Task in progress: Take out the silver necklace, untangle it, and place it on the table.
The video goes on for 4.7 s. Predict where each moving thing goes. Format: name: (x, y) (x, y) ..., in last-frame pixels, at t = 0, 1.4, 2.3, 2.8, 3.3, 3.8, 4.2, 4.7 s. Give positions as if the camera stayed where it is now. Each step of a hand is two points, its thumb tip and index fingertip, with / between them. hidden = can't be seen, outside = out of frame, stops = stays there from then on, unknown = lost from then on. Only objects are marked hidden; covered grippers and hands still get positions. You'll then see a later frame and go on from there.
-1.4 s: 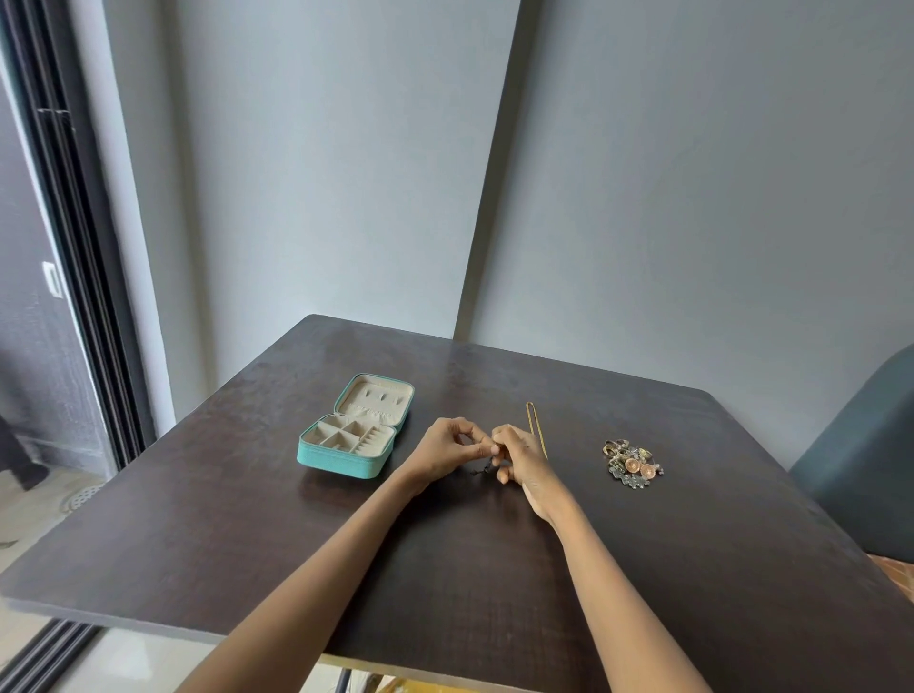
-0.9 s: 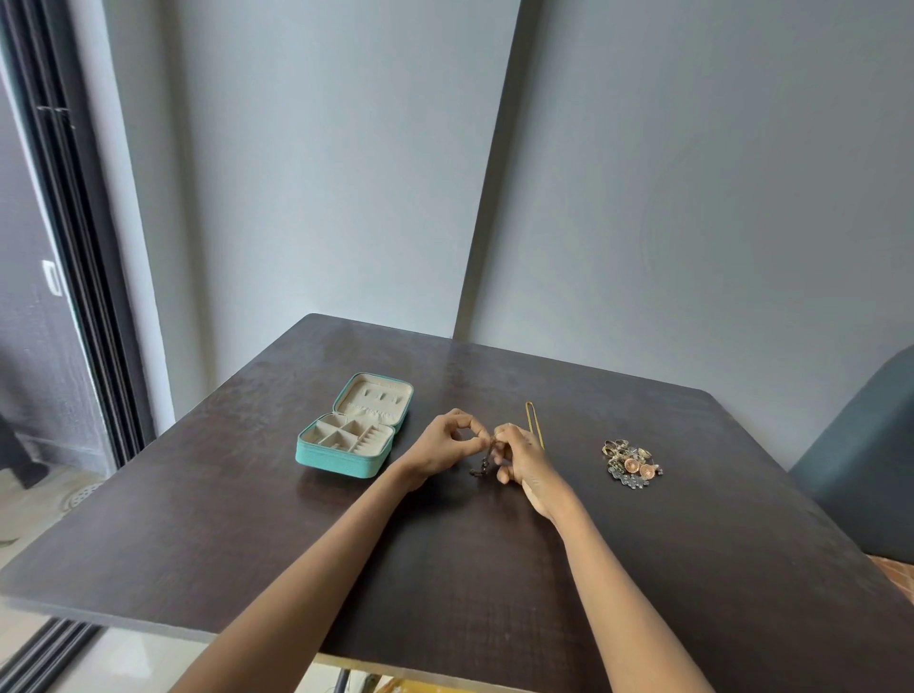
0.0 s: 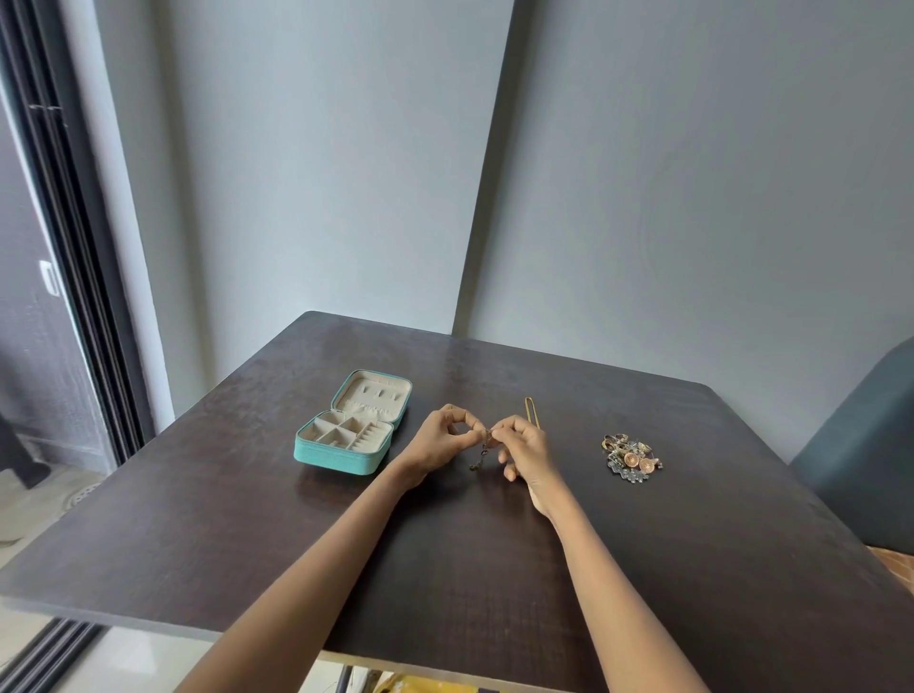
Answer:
silver pendant necklace: (483, 451) (486, 432) (480, 432) (486, 429) (501, 444) (497, 425) (490, 427) (486, 429)
left hand: (486, 434)/(483, 438) (470, 417)/(469, 425) (439, 401)/(447, 415) (453, 399)/(441, 416) (458, 437)/(487, 443) (484, 434)/(475, 401) (470, 424)/(473, 402) (464, 427)/(465, 405)
right hand: (495, 434)/(494, 439) (506, 436)/(506, 438) (508, 430)/(511, 437) (518, 426)/(523, 435) (523, 425)/(530, 434) (510, 433)/(513, 438) (510, 432)/(512, 438) (515, 431)/(517, 428)

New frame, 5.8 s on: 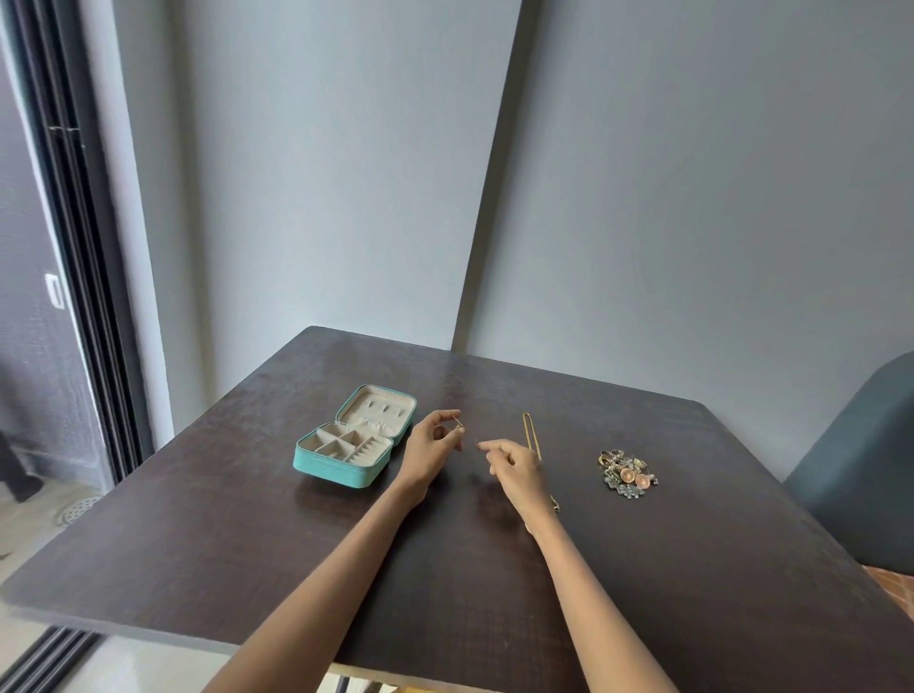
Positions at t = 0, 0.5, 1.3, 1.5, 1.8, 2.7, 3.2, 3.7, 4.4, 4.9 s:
silver pendant necklace: (468, 439) (470, 438) (484, 448) (468, 445) (464, 437) (480, 443) (486, 447) (485, 474) (486, 436) (486, 436)
left hand: (460, 429)/(460, 415) (460, 435)/(463, 412) (469, 450)/(457, 415) (471, 450)/(455, 411) (464, 453)/(453, 409) (449, 454)/(462, 430) (467, 433)/(468, 438) (446, 461)/(481, 465) (467, 439)/(485, 433) (481, 451)/(482, 432)
right hand: (491, 453)/(475, 450) (478, 450)/(476, 463) (507, 456)/(497, 448) (496, 454)/(480, 456) (472, 454)/(467, 462) (509, 444)/(504, 448) (534, 448)/(536, 452) (537, 444)/(538, 448) (534, 424)/(534, 425) (531, 425)/(533, 430)

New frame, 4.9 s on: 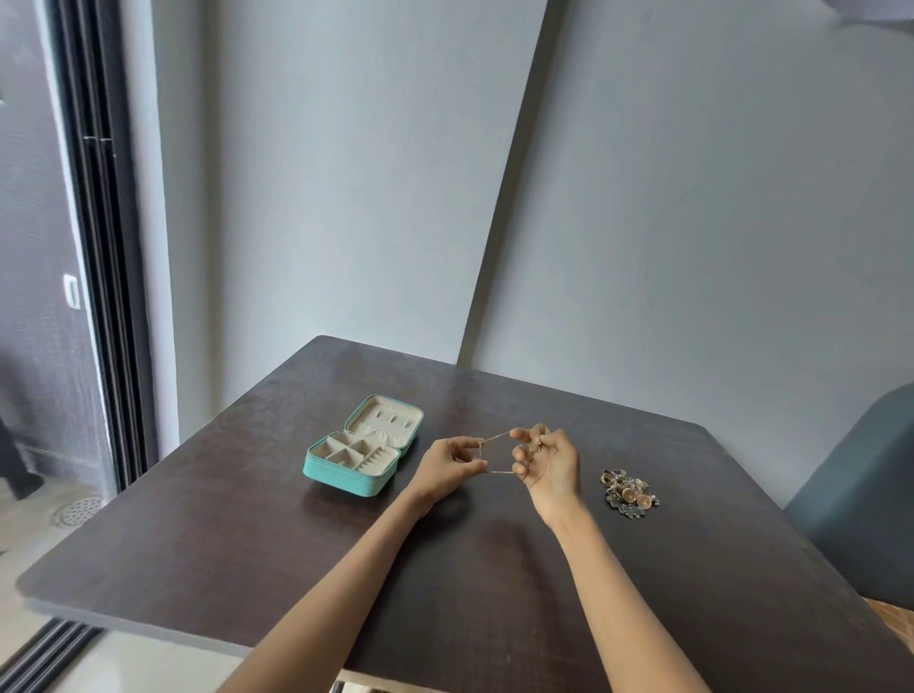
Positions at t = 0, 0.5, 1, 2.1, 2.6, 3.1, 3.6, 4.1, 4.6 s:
silver pendant necklace: (491, 450) (488, 465) (491, 466) (499, 457) (487, 492) (482, 440) (497, 448) (492, 424) (493, 428)
left hand: (486, 465)/(487, 446) (473, 455)/(474, 446) (474, 467)/(482, 460) (440, 451)/(440, 450) (435, 445)/(439, 445) (424, 438)/(424, 440) (442, 449)/(429, 466) (443, 413)/(449, 386) (430, 365)/(423, 412)
right hand: (536, 442)/(538, 446) (529, 454)/(540, 471) (531, 456)/(544, 462) (552, 463)/(568, 472) (506, 471)/(511, 477) (543, 428)/(558, 445) (571, 400)/(587, 424) (565, 419)/(585, 445) (565, 415)/(583, 436)

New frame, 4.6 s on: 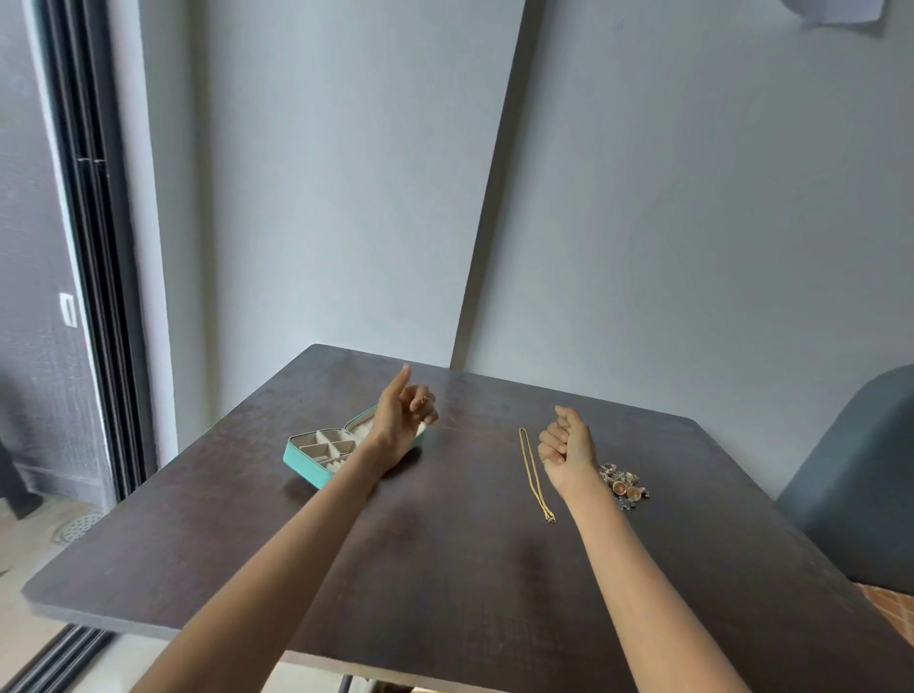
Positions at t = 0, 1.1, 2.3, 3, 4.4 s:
left hand: (419, 368)/(414, 413) (439, 363)/(441, 361) (468, 398)/(437, 426) (429, 362)/(440, 363) (526, 354)/(528, 369)
right hand: (553, 412)/(569, 430) (556, 408)/(569, 432) (489, 433)/(520, 387) (562, 415)/(556, 419) (522, 363)/(510, 371)

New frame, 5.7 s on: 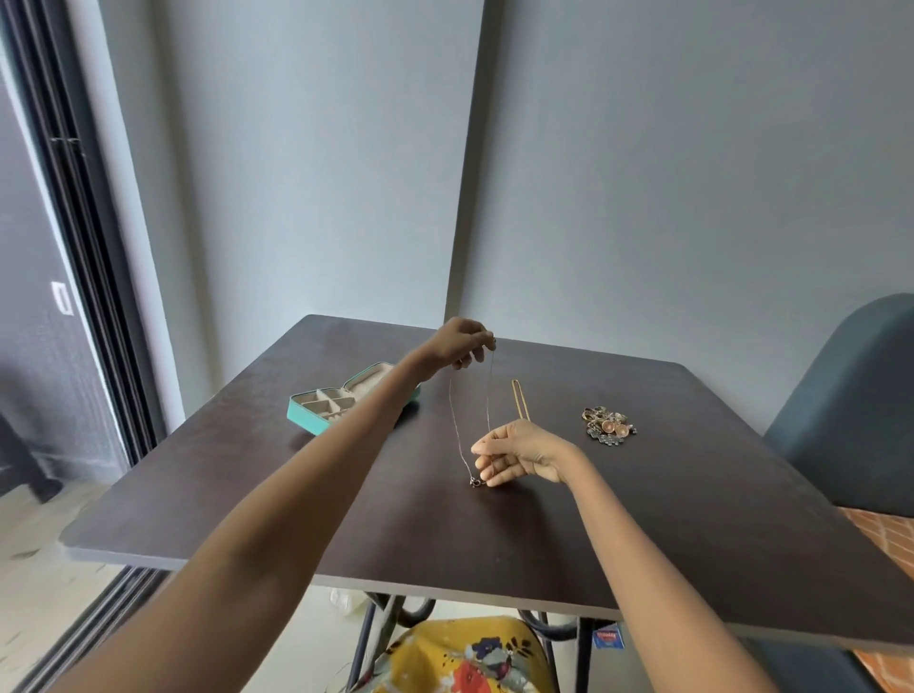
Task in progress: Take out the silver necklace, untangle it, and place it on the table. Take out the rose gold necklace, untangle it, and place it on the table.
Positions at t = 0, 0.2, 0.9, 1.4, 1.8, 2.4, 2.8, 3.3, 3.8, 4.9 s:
teal jewelry box: (343, 400) (343, 400) (343, 400) (343, 400) (343, 400) (343, 400) (343, 400) (343, 400) (343, 400) (366, 401)
silver pendant necklace: (471, 427) (469, 430) (477, 425) (479, 410) (478, 420) (489, 416) (487, 415) (488, 411) (471, 408) (471, 408)
left hand: (486, 337)/(489, 351) (486, 355)/(488, 368) (478, 375)/(479, 379) (469, 371)/(478, 372) (474, 382)/(480, 385) (475, 383)/(484, 383) (477, 380)/(484, 381) (480, 378)/(482, 377) (471, 377)/(479, 371) (349, 392)/(352, 391)
right hand: (473, 453)/(476, 456) (485, 444)/(485, 445) (500, 409)/(487, 404) (502, 408)/(489, 403) (500, 422)/(480, 421) (512, 451)/(480, 463) (511, 454)/(481, 465) (512, 451)/(489, 464) (520, 443)/(490, 442) (395, 406)/(414, 380)

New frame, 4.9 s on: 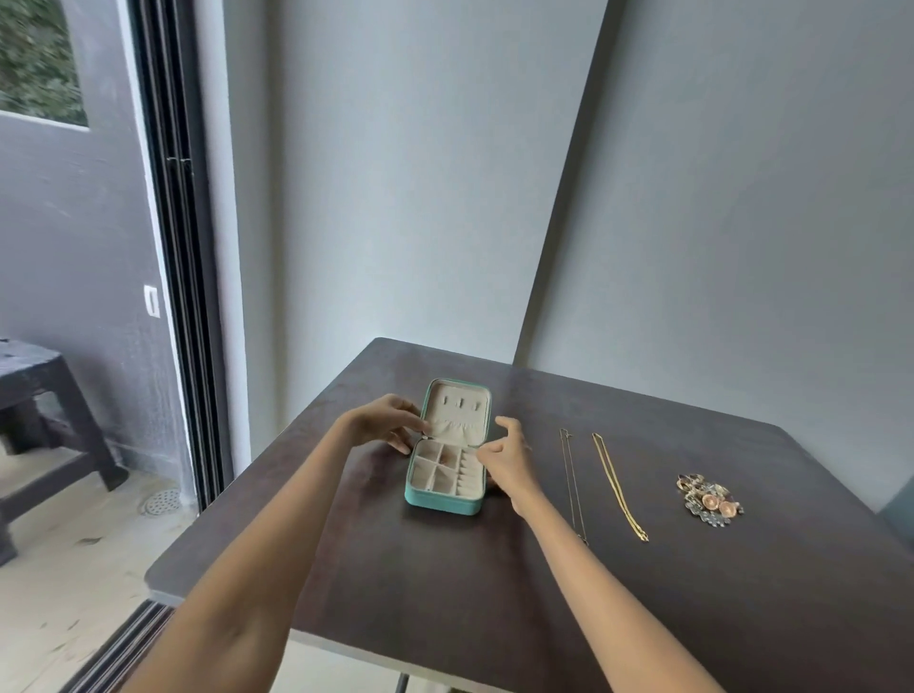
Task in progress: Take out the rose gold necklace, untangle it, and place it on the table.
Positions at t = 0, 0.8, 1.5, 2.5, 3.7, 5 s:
rose gold necklace: hidden hidden (454, 460) (482, 406) (569, 427) (547, 466)
left hand: (426, 432)/(427, 431) (430, 444)/(434, 421) (438, 469)/(436, 424) (499, 387)/(496, 399) (542, 420)/(543, 420) (569, 453)/(572, 457)
right hand: (475, 454)/(493, 426) (458, 452)/(455, 458) (469, 438)/(466, 445) (500, 387)/(497, 391) (607, 403)/(620, 405) (601, 419)/(597, 421)

